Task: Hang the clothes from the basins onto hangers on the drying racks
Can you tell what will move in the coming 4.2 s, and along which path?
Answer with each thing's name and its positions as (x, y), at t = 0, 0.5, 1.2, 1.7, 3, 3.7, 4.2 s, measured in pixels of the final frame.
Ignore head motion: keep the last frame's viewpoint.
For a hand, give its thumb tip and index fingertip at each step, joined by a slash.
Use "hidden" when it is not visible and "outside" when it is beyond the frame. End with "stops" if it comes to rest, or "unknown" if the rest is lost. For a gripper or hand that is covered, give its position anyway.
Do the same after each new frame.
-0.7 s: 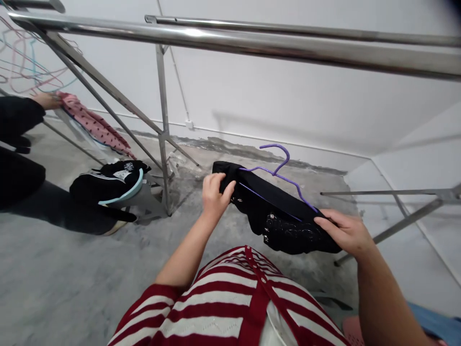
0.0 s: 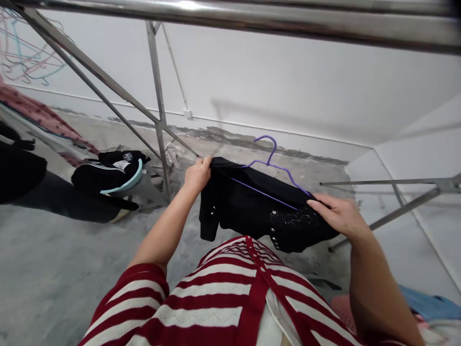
purple plastic hanger: (267, 164) (285, 172) (268, 167) (284, 176) (83, 59) (56, 52) hidden
black embellished top: (259, 204) (277, 203) (271, 207) (282, 202) (129, 167) (100, 157) (100, 157)
left hand: (210, 169)/(211, 161) (211, 172)/(210, 160) (254, 171)/(252, 168) (261, 178)/(260, 175) (147, 264)/(154, 259) (141, 252)/(150, 247) (198, 231)/(202, 230)
right hand: (312, 202)/(308, 201) (327, 212)/(324, 211) (342, 210)/(335, 207) (364, 201)/(355, 191) (116, 120)/(135, 128) (115, 149)/(123, 147) (244, 261)/(244, 264)

